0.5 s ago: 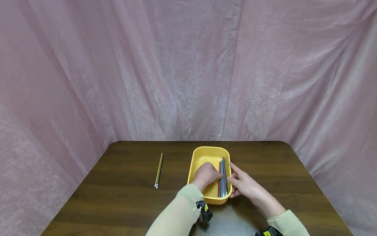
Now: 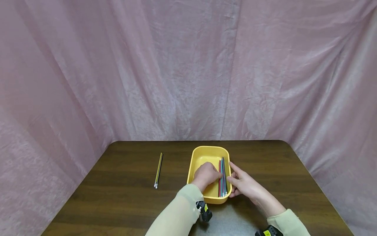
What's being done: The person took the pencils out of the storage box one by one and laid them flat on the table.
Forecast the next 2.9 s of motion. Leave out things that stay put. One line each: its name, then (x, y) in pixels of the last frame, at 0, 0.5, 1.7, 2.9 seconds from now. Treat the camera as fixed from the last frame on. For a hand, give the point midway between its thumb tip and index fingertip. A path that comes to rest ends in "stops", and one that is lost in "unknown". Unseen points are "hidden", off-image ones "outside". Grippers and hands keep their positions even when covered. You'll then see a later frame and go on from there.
red pencil: (220, 179) (218, 178) (212, 169) (187, 164)
left hand: (217, 176) (216, 175) (211, 163) (186, 158)

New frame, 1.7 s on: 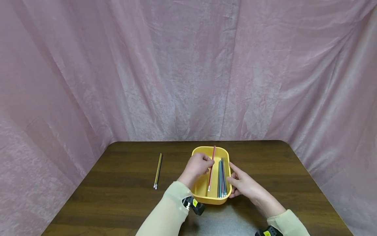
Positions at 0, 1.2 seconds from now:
red pencil: (211, 169) (186, 164)
left hand: (210, 163) (185, 159)

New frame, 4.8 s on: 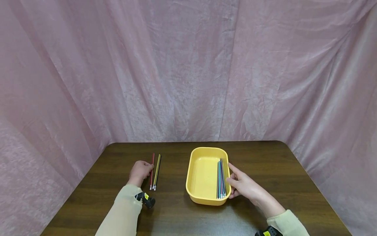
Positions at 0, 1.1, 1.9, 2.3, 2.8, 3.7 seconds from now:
left hand: (151, 168) (153, 168) (153, 168) (152, 166) (156, 159) (172, 153)

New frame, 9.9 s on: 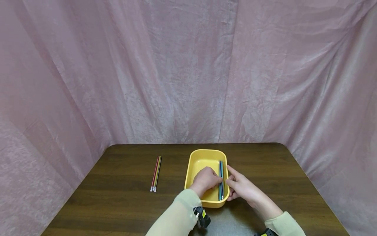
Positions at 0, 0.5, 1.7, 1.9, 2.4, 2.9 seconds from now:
dark purple pencil: (221, 180) (219, 180) (217, 179) (215, 178) (213, 173) (209, 169)
left hand: (217, 182) (217, 182) (214, 179) (213, 178) (210, 174) (206, 170)

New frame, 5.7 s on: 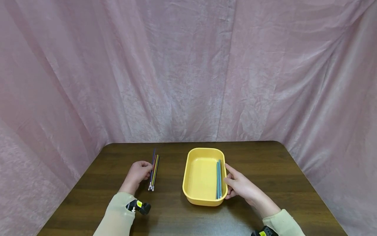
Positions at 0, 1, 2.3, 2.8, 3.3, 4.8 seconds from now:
yellow plastic storage box: (205, 177) (205, 177) (205, 177) (205, 177) (206, 176) (215, 177)
left hand: (151, 167) (147, 170) (147, 169) (153, 164) (171, 159) (217, 170)
right hand: (222, 171) (222, 171) (222, 171) (222, 171) (224, 171) (231, 173)

